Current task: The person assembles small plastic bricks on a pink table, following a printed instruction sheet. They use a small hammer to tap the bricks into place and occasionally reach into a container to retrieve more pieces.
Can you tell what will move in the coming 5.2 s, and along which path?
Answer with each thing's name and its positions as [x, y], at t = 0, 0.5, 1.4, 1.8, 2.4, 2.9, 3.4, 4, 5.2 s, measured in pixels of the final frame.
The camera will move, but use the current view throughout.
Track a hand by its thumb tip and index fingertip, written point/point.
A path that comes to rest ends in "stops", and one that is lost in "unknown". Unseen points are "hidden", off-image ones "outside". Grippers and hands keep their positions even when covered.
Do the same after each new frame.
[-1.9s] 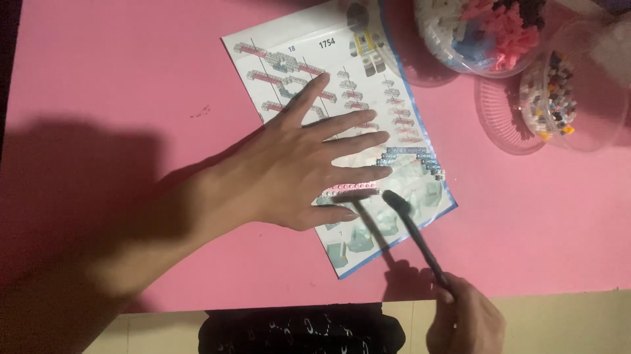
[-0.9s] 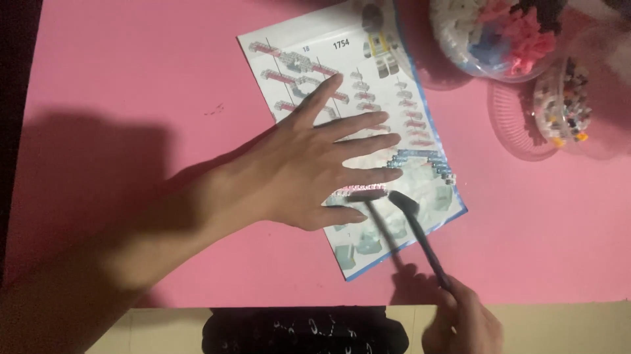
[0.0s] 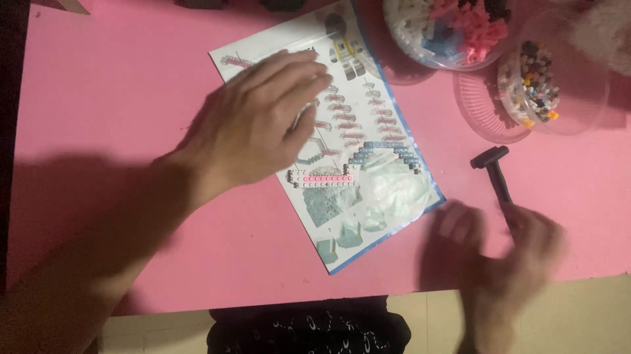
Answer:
pink, white and blue brick assembly: [351, 171] [352, 185] [330, 213] [318, 190] stops
left hand: [310, 110]/[326, 77] [286, 48]/[307, 54] [320, 89]/[319, 89] [329, 172]/[343, 114] [320, 180]/[344, 116] [309, 171]/[331, 90] [317, 175]/[333, 84] [310, 177]/[331, 88] [314, 174]/[332, 89]
right hand: [490, 231]/[506, 208] [280, 230]/[309, 207] [366, 205]/[370, 187] [360, 205]/[359, 141] [386, 193]/[385, 180] [384, 197]/[366, 181] [378, 196]/[360, 177] [399, 186]/[376, 181] [385, 175]/[384, 179]

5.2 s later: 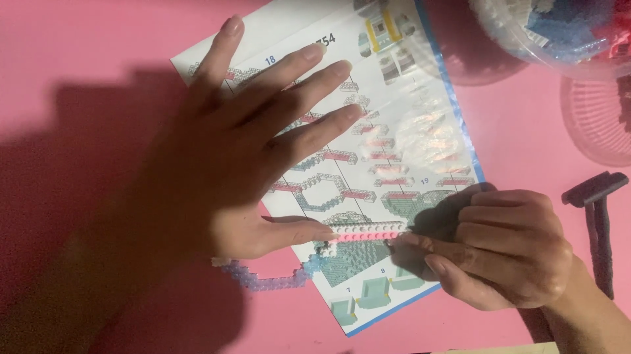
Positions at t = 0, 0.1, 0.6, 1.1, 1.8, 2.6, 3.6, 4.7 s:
pink, white and blue brick assembly: [331, 241] [331, 241] [329, 261] [333, 291] [329, 290] [331, 290] [330, 287] [328, 252]
left hand: [322, 232]/[352, 115] [318, 231]/[351, 111] [329, 236]/[349, 117] [311, 172]/[331, 123] [326, 195]/[349, 194] [351, 212]/[362, 190] [345, 213]/[356, 195] [346, 212]/[343, 197]
right hand: [423, 249]/[421, 243] [404, 246]/[413, 237] [406, 262]/[424, 230] [423, 271]/[432, 274] [425, 273]/[413, 273] [428, 279]/[414, 275] [403, 270]/[405, 267] [390, 269]/[393, 239]

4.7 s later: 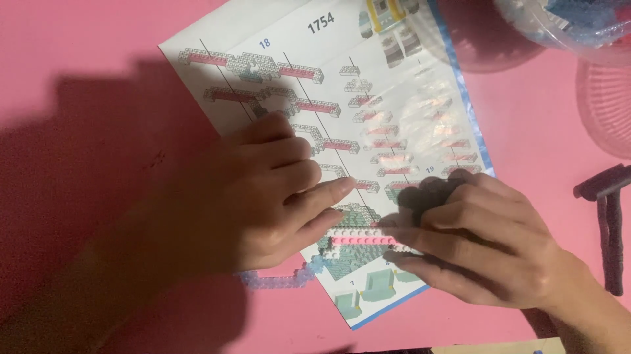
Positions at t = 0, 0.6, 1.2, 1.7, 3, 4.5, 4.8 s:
pink, white and blue brick assembly: [330, 244] [331, 243] [332, 243] [332, 244] [338, 240] [359, 258] [370, 291]
left hand: [348, 202]/[344, 187] [346, 201]/[349, 182] [350, 201]/[339, 185] [346, 201]/[340, 180] [341, 218]/[327, 189] [354, 207]/[328, 191] [341, 189]/[333, 174]
right hand: [394, 261]/[397, 230] [382, 241]/[383, 240] [387, 241]/[385, 235] [388, 239]/[385, 232] [381, 251]/[364, 235] [406, 259]/[421, 237] [451, 306]/[448, 297]

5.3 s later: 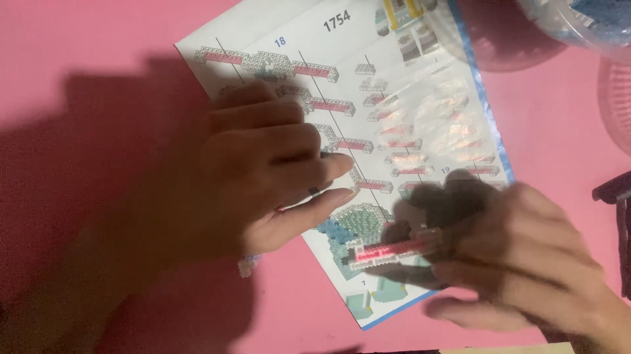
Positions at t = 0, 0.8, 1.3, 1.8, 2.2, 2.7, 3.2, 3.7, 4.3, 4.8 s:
pink, white and blue brick assembly: [355, 256] [357, 257] [357, 257] [357, 257] [357, 257] [360, 259] [369, 236] [376, 237] [363, 269] [387, 261]
left hand: [327, 202]/[329, 188] [330, 199]/[356, 196] [348, 182]/[371, 180] [377, 216]/[372, 191] [375, 224]/[373, 190] [359, 233]/[359, 200] [344, 266]/[353, 209] [327, 155]/[336, 142] [334, 150]/[334, 118] [345, 274]/[383, 122]
right hand: [424, 305]/[432, 271] [391, 262]/[385, 250] [388, 265]/[385, 252] [407, 278]/[390, 259] [425, 289]/[440, 267] [403, 262]/[411, 238] [422, 243]/[423, 225] [407, 232]/[408, 209] [383, 347]/[364, 237] [449, 216]/[513, 150]

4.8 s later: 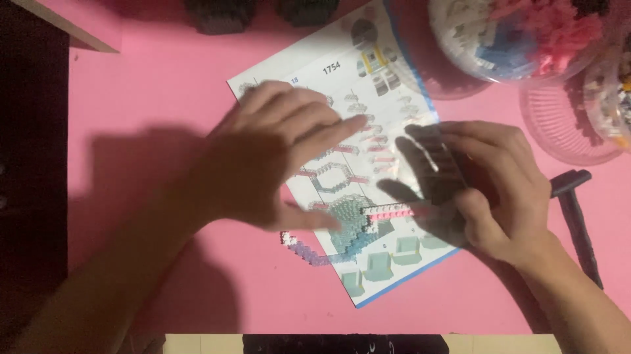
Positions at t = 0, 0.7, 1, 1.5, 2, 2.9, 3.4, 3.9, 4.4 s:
pink, white and blue brick assembly: [369, 220] [389, 202] [375, 226] stops
printed instruction sheet: [349, 149] [349, 149] [349, 149] [349, 149] [349, 149] [355, 162] [354, 163] [365, 191] [358, 191]
brick astronaut figure: [261, 12] [261, 12] [261, 12] [261, 12] [261, 12] [261, 12] [261, 12] [261, 12] outside
left hand: [339, 237]/[361, 121] [339, 246]/[364, 126] [340, 236]/[367, 124] [338, 234]/[367, 124] [338, 234]/[368, 122] [340, 247]/[349, 142] [335, 172]/[325, 87] [334, 145]/[395, 70] [364, 153]/[355, 112]
right hand: [412, 188]/[445, 136] [415, 210]/[421, 188] [414, 203]/[423, 188] [412, 211]/[421, 188] [385, 215]/[419, 168] [402, 226]/[405, 150] [410, 225]/[426, 161] [432, 108]/[479, 38] outside

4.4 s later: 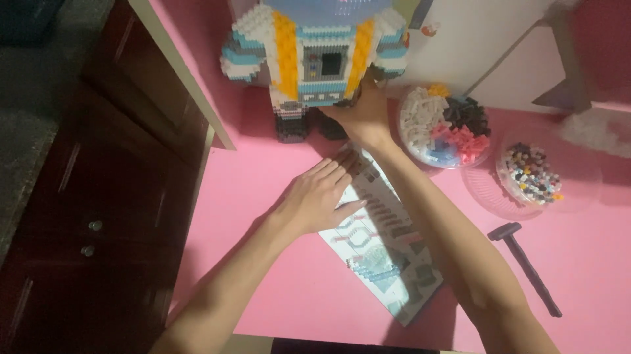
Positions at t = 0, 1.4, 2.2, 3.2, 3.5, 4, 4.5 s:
printed instruction sheet: [371, 228] [361, 221] [355, 211] stops
brick astronaut figure: [317, 59] [317, 62] [328, 127] stops
left hand: [363, 203]/[347, 184] [352, 202]/[332, 177] [347, 204]/[344, 154] [350, 198]/[349, 164] [386, 244]/[383, 225] [401, 326]/[417, 260] [402, 318]/[412, 256]
right hand: [317, 99]/[335, 77] [316, 101]/[328, 86] [394, 196]/[393, 183] [409, 224]/[411, 215] [409, 224]/[407, 211] [411, 223]/[411, 213] [410, 227]/[415, 218]

